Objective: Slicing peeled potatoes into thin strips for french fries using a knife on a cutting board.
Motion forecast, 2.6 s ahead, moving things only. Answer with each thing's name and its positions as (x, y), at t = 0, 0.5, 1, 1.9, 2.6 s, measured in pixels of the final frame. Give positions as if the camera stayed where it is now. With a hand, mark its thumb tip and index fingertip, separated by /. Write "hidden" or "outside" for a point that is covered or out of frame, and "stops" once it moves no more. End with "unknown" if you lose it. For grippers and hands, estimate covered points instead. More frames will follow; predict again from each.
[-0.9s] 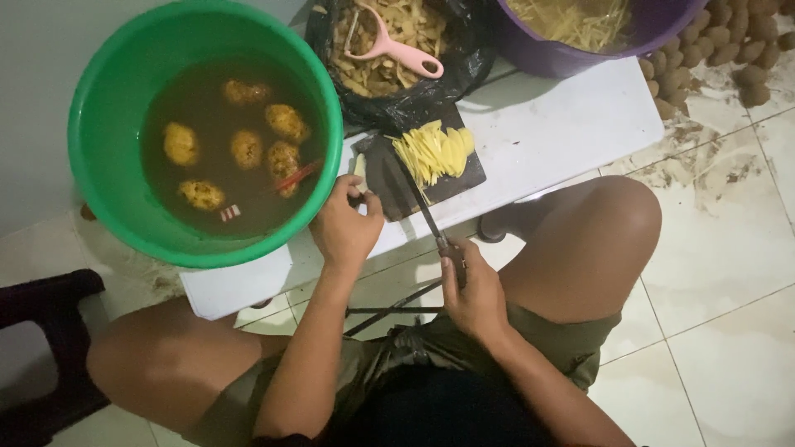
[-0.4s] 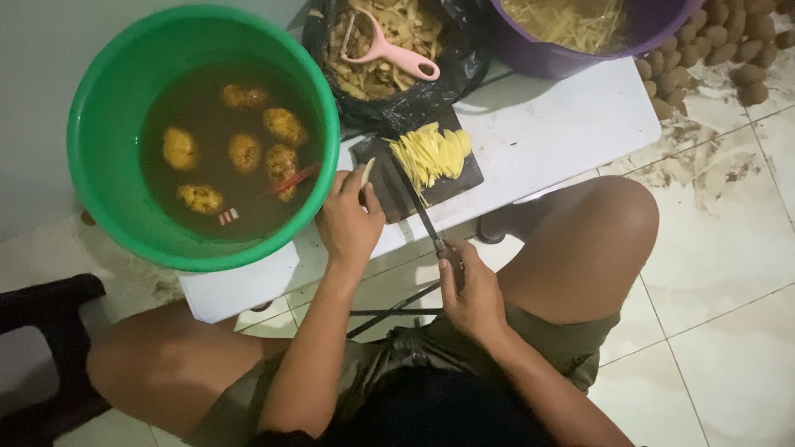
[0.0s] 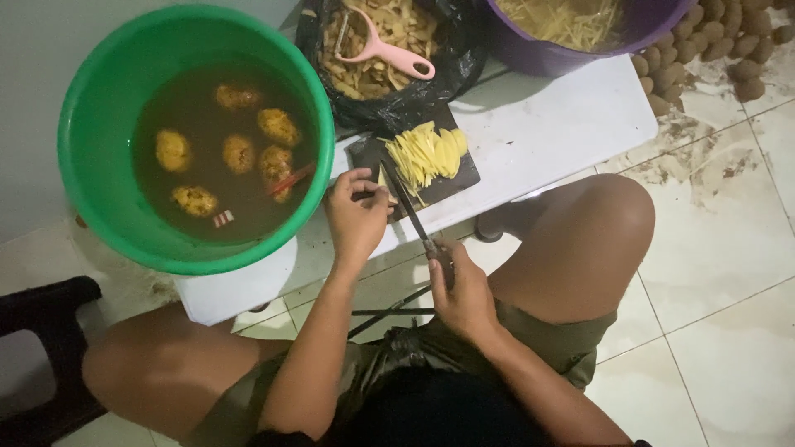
left hand: (382, 192)/(368, 174) (376, 193)/(374, 185) (377, 188)/(380, 189) stops
right hand: (434, 262)/(439, 242) (432, 259)/(436, 239) (429, 261)/(434, 241) (421, 267)/(422, 249) (421, 268)/(425, 249)

